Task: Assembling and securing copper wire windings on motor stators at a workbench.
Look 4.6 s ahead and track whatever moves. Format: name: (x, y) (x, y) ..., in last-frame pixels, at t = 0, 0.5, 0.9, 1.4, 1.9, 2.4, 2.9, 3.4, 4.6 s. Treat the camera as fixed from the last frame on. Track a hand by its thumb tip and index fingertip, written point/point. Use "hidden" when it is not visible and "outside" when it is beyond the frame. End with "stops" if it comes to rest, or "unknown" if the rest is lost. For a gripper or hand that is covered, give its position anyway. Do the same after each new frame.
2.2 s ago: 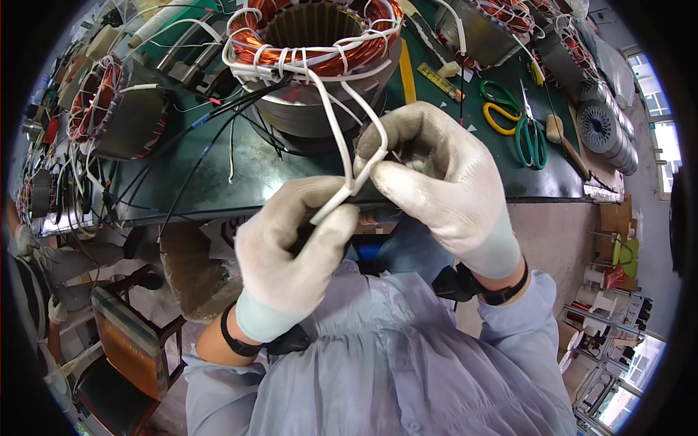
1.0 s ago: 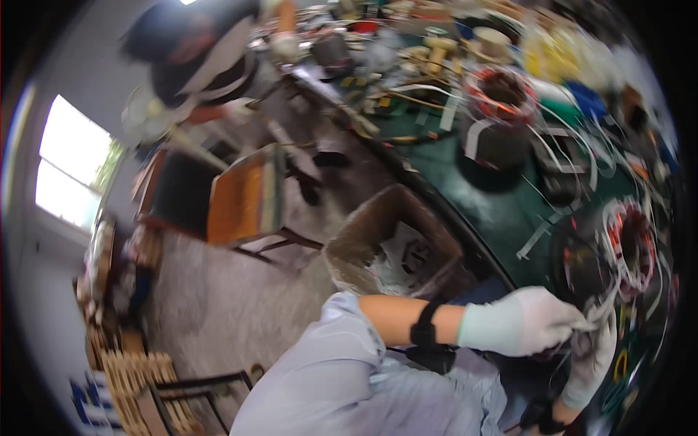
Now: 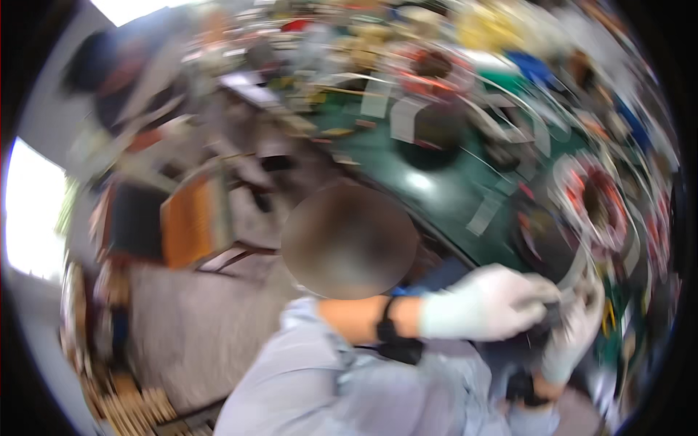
white sleeved lead wires: (576, 267) (574, 258) (574, 258) (574, 255) (572, 255) (548, 261) (548, 254) (552, 251) (562, 246)
white lacing cord: (558, 298) (587, 258) (592, 259) (586, 254) (585, 258) (585, 262) (587, 288) (596, 306) (562, 303)
left hand: (536, 311)/(549, 294) (551, 282)/(547, 284) (546, 285)/(543, 280) (533, 275)/(535, 270) (536, 278)/(536, 272) (531, 286)/(526, 294) (536, 278)/(527, 283) (542, 279)/(535, 283) (586, 279)/(581, 283)
right hand: (580, 285)/(580, 275) (564, 279)/(562, 275) (567, 279)/(565, 274) (565, 276)/(562, 266) (568, 272)/(564, 266) (557, 294)/(567, 274) (570, 358)/(565, 348) (630, 276)/(630, 263) (571, 305)/(566, 289)

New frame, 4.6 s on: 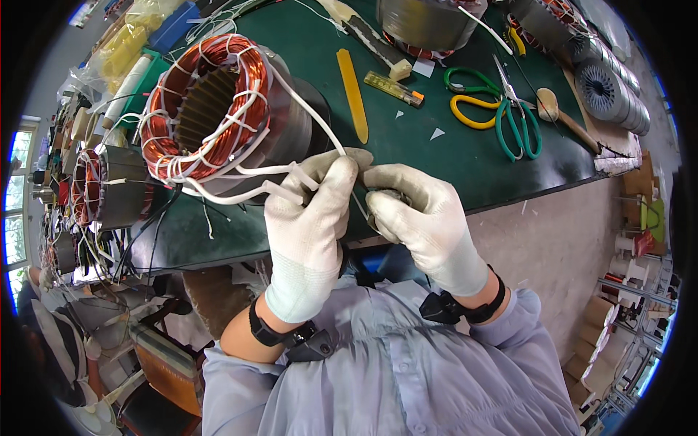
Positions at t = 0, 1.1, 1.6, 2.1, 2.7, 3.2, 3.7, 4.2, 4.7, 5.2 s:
white sleeved lead wires: (256, 183) (246, 187) (244, 198) (241, 199) (246, 197) (245, 197) (234, 213) (270, 155) (262, 156) (269, 157)
white lacing cord: (360, 207) (378, 223) (372, 260) (357, 273) (353, 278) (350, 279) (326, 243) (349, 250) (331, 261) (334, 260)
left hand: (344, 163)/(360, 163) (330, 150)/(349, 140) (361, 196)/(363, 187) (362, 196)/(364, 197) (357, 199)/(357, 200) (359, 200)/(360, 203) (258, 258)/(257, 208) (275, 194)/(267, 178) (269, 212)/(253, 171) (279, 200)/(293, 190)
right hand: (373, 199)/(356, 182) (348, 178)/(355, 179) (341, 140)/(332, 148) (345, 145)/(336, 151) (348, 114)/(321, 128) (350, 100)/(320, 118) (325, 118)/(316, 138) (279, 169)/(286, 157) (269, 168)/(283, 154) (269, 176)/(282, 155)

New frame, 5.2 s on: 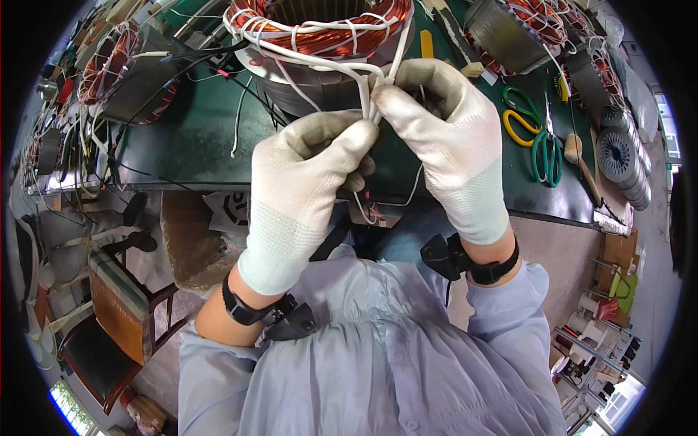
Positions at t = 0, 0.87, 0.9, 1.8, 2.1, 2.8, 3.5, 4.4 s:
motor stator with copper windings: (322, 38) (322, 38) (322, 38) (319, 19) (309, 29) (312, 44) (326, 50) (335, 57)
white sleeved lead wires: (371, 78) (375, 66) (379, 65) (337, 71) (335, 62) (318, 60) (342, 58) (358, 48)
white lacing cord: (404, 204) (433, 255) (433, 255) (366, 148) (365, 142) (349, 139) (351, 134) (369, 146)
left hand: (366, 123)/(366, 125) (389, 96)/(406, 110) (389, 92)/(408, 106) (290, 93)/(300, 62) (296, 80)/(300, 58) (276, 55)/(284, 9) (281, 65)/(296, 36) (292, 53)/(296, 30)
right hand: (377, 92)/(382, 83) (475, 259)/(475, 256) (476, 263)/(476, 260) (367, 59)/(332, 7) (367, 70)/(331, 21) (344, 73)/(342, 38) (353, 43)/(360, 9) (430, 127)/(398, 112)

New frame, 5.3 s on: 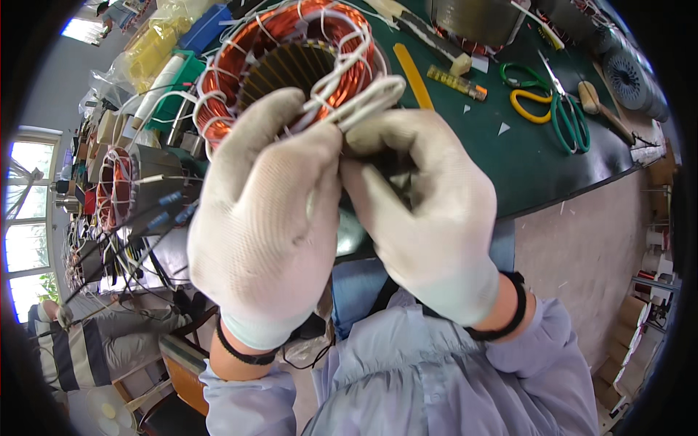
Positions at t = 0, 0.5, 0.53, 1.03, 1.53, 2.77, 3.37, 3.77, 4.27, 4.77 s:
motor stator with copper windings: (294, 87) (269, 98) (273, 95) (288, 88) (281, 90) (306, 93) (282, 109) (298, 102) (296, 111) (297, 96)
white sleeved lead wires: (365, 102) (348, 119) (352, 117) (378, 104) (370, 104) (401, 129) (399, 125) (400, 124) (406, 119) (390, 117)
white lacing cord: (387, 237) (394, 252) (407, 255) (425, 203) (427, 190) (443, 254) (381, 190) (312, 127) (305, 125) (297, 122)
left hand: (313, 152)/(316, 129) (313, 173)/(313, 151) (320, 170)/(320, 148) (337, 163)/(344, 132) (335, 166)/(336, 137) (353, 194)/(353, 156) (347, 192)/(348, 166) (346, 173)/(346, 155) (352, 183)/(358, 156) (355, 163)/(343, 158)
right hand: (358, 172)/(354, 150) (342, 93)/(332, 44) (314, 70)/(304, 27) outside outside (500, 280)/(477, 223) (356, 104)/(350, 94) (317, 96)/(316, 70) (301, 93)/(320, 92) (404, 28)/(412, 35)

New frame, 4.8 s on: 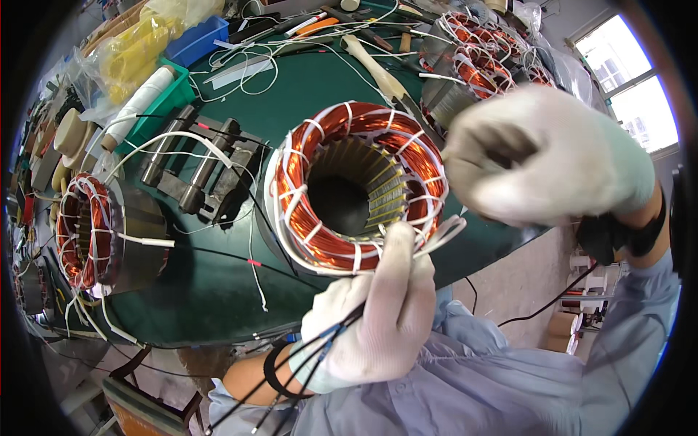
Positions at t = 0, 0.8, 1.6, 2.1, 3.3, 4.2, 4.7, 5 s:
motor stator with copper windings: (358, 191) (363, 187) (344, 192) (372, 191) (383, 203) (378, 215) (392, 222) (378, 216)
white sleeved lead wires: (442, 234) (417, 234) (437, 243) (428, 225) (412, 217) (409, 217) (418, 220) (402, 220)
white lacing cord: (384, 231) (348, 282) (356, 256) (360, 239) (307, 250) (475, 279) (438, 324) (406, 296)
left hand: (408, 261)/(404, 258) (379, 267)/(392, 248) (391, 281)/(399, 263) (375, 260)/(397, 250) (375, 251)/(385, 243) (362, 252)/(380, 241) (371, 253)/(390, 241) (356, 248)/(374, 239)
right hand: (494, 205)/(488, 201) (417, 311)/(417, 306) (369, 169)/(373, 162) (447, 268)/(440, 258) (428, 275)/(413, 262) (566, 340)/(570, 329) (533, 313)/(530, 305) (451, 307)/(424, 310)

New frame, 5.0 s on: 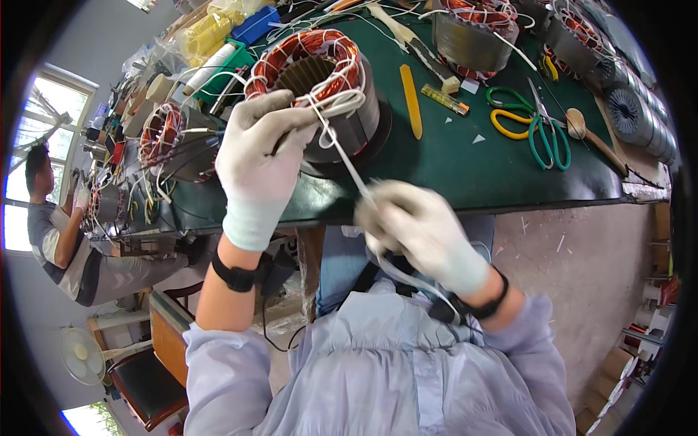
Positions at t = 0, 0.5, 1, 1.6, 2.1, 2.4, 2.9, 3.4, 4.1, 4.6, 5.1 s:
motor stator with copper windings: (314, 96) (313, 87) (306, 84) (310, 85) (308, 89) (308, 89) (330, 125) (333, 103) (311, 82) (296, 96) (314, 84)
white sleeved lead wires: (341, 102) (351, 107) (344, 105) (344, 113) (335, 110) (338, 116) (319, 99) (338, 94) (346, 110) (306, 106) (354, 100)
white lacing cord: (360, 183) (408, 171) (355, 204) (353, 149) (368, 176) (321, 130) (347, 149) (335, 119) (343, 149) (349, 182) (448, 192)
metal lacing needle: hidden hidden hidden hidden (379, 43) (362, 68) (340, 102) (325, 128) hidden hidden hidden
left hand: (305, 125)/(305, 110) (305, 132)/(291, 102) (305, 130)/(308, 115) (303, 131)/(301, 117) (312, 128)/(296, 94) (305, 126)/(298, 95) (292, 105)/(270, 81) (299, 108)/(287, 74) (312, 126)/(303, 94) (317, 117)/(267, 27) (302, 122)/(293, 94)
right hand: (406, 203)/(386, 211) (493, 200)/(480, 187) (355, 148)/(330, 157) (365, 172)/(358, 176) (393, 52)/(393, 122) (402, 94)/(380, 135) (394, 198)/(371, 190) (335, 144)/(314, 172) (338, 169)/(330, 167) (298, 73)/(311, 61) (567, 355)/(569, 342)

